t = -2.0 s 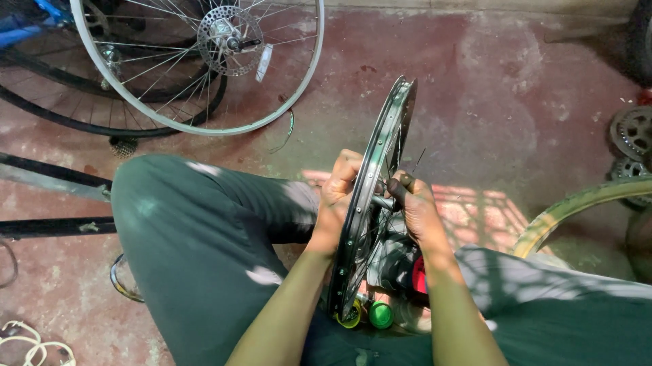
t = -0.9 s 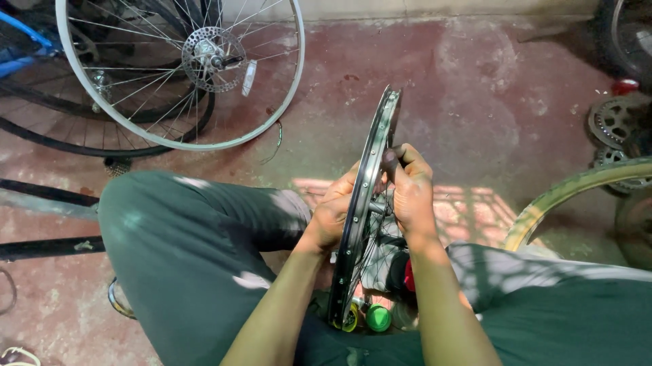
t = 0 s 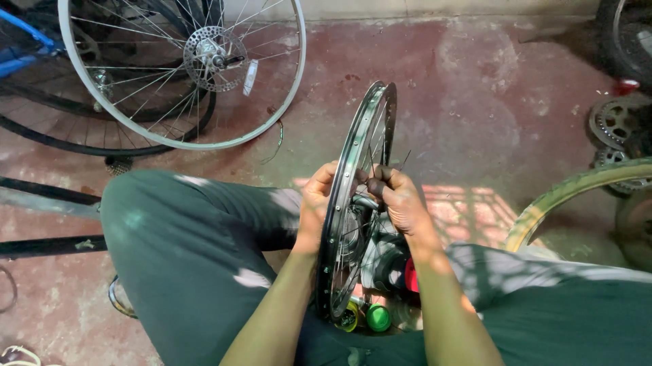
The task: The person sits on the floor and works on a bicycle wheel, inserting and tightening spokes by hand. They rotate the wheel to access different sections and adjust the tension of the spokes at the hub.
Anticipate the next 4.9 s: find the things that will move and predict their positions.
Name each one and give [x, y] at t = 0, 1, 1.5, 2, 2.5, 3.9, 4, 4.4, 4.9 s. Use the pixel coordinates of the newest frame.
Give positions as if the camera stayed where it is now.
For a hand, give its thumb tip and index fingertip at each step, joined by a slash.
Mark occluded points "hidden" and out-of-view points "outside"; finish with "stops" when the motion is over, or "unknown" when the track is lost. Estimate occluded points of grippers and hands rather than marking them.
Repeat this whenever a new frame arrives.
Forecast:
black-rimmed bicycle wheel: [360, 201] [354, 203] [354, 203] [355, 206] [354, 206] [352, 206] stops
left hand: [356, 183]/[353, 181] [364, 196]/[357, 184] [353, 186]/[354, 184] [356, 187]/[353, 190] [345, 191]/[351, 179] [340, 194]/[343, 196] [333, 202]/[337, 198] [331, 208]/[327, 201] [331, 201]/[331, 204]
right hand: [366, 180]/[373, 187] [359, 180]/[371, 189] [358, 179]/[370, 189] [357, 179]/[370, 187] [357, 179]/[370, 187] [373, 196]/[386, 218] [373, 200]/[384, 223] [383, 198]/[384, 221] [380, 194]/[388, 224]

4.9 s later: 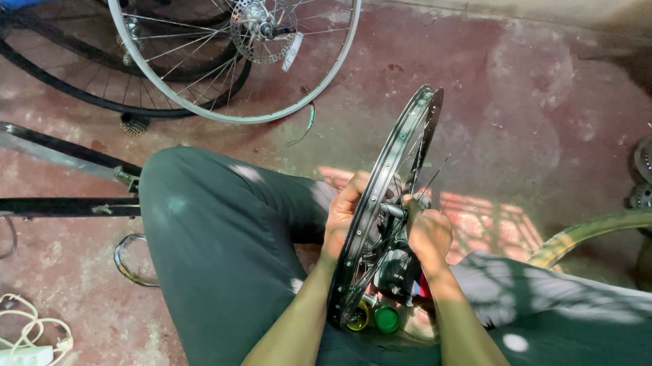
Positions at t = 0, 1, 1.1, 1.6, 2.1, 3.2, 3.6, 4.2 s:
left hand: [388, 200]/[384, 202] [381, 199]/[377, 206] [383, 201]/[377, 205] [386, 203]/[384, 207] [396, 212]/[376, 204] [386, 207]/[388, 208] stops
right hand: [414, 198]/[414, 229] [426, 204]/[418, 225] [430, 204]/[420, 225] [429, 201]/[418, 223] [424, 211]/[420, 224] [420, 207]/[416, 222] stops

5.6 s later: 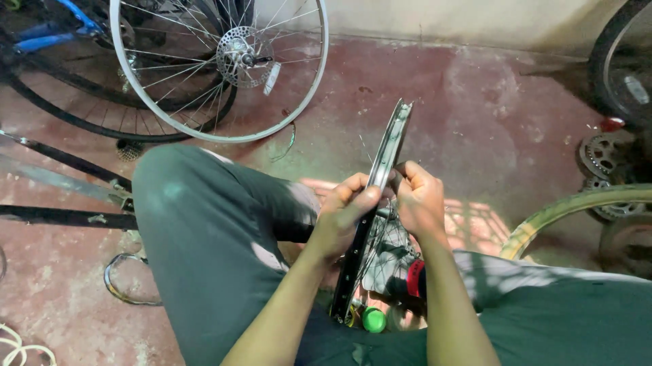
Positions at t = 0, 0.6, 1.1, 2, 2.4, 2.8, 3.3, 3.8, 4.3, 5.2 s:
black-rimmed bicycle wheel: [372, 211] [387, 214] [374, 217] [375, 211] [376, 210] [378, 210] [383, 209] [390, 211] [376, 210] [371, 194]
left hand: [378, 192]/[389, 194] [399, 201]/[393, 199] [377, 183]/[378, 173] [385, 195]/[404, 185] [379, 193]/[394, 172] [387, 202]/[405, 174] [398, 208]/[415, 183] [396, 210]/[413, 189] [376, 199]/[389, 183] [332, 168]/[335, 179]
right hand: [390, 172]/[386, 184] [409, 181]/[403, 184] [388, 184]/[387, 199] [440, 189]/[435, 178] [435, 186]/[428, 173] [439, 176]/[439, 166] [426, 185]/[416, 175] [409, 201]/[413, 205] [407, 179]/[409, 181] [351, 182]/[355, 199]

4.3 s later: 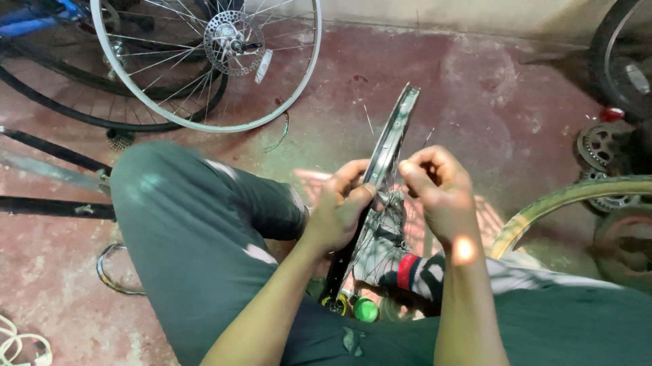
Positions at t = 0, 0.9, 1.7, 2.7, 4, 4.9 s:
black-rimmed bicycle wheel: [372, 199] [367, 182] [373, 180] [373, 181] [394, 191] [390, 190]
left hand: [372, 188]/[386, 171] [327, 156]/[330, 167] [330, 153]/[335, 162] [331, 152]/[337, 157] [393, 178]/[393, 173] [396, 176]/[385, 176]
right hand: [405, 167]/[406, 169] [347, 170]/[351, 188] [354, 167]/[355, 187] [352, 168]/[358, 191] [393, 187]/[392, 181] [380, 193]/[384, 184]

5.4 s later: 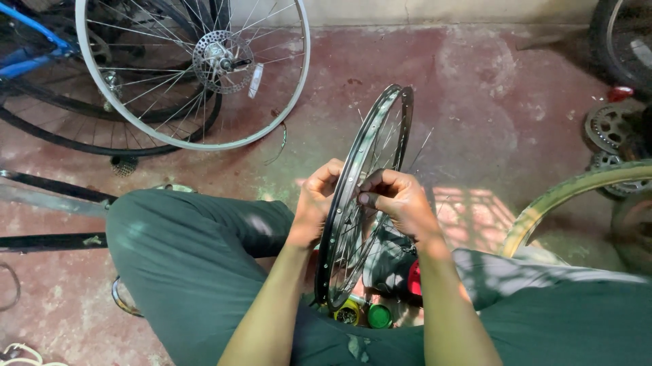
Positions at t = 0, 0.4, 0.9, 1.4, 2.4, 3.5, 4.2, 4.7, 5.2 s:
black-rimmed bicycle wheel: [365, 198] [364, 199] [364, 197] [362, 199] [358, 199] [340, 198] [372, 204] [371, 208] [347, 209]
left hand: [361, 187]/[351, 185] [363, 189]/[363, 186] [352, 180]/[357, 188] [356, 184]/[350, 188] [344, 185]/[352, 187] [321, 186]/[314, 192] [376, 186]/[376, 191] [376, 186]/[378, 189] [333, 194]/[329, 186]
right hand: [358, 199]/[363, 192] [353, 199]/[361, 193] [354, 200]/[361, 193] [354, 201]/[360, 192] [403, 196]/[402, 212] [366, 194]/[375, 219] [382, 194]/[388, 215] [380, 197]/[387, 217] [366, 205]/[386, 225]

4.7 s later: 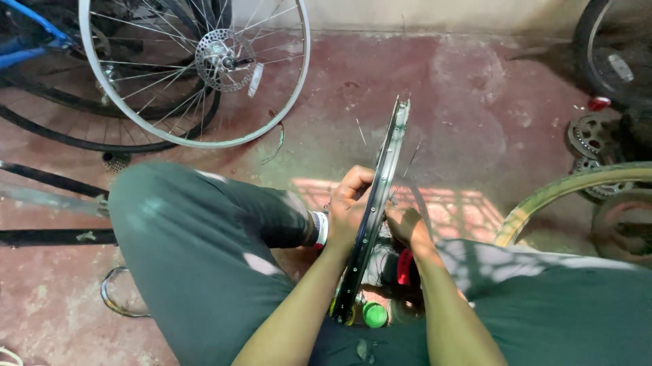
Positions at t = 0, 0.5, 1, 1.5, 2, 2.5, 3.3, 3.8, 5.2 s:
black-rimmed bicycle wheel: [373, 210] [349, 212] [350, 212] [351, 211] [353, 211] [353, 213] [358, 212] [349, 213] [353, 152]
left hand: [381, 187]/[384, 190] [339, 195]/[335, 187] [342, 188]/[344, 188] [341, 189]/[340, 188] [339, 188]/[344, 188] [345, 187]/[342, 183] [346, 188]/[353, 189] [348, 206]/[340, 179] [315, 124]/[300, 91]
right hand: [380, 201]/[386, 222] [366, 209]/[384, 230] [380, 222]/[385, 226] [381, 217]/[384, 228] [385, 211]/[386, 225] [384, 208]/[388, 227] [384, 204]/[388, 222] [381, 207]/[378, 213] [375, 168]/[379, 173]

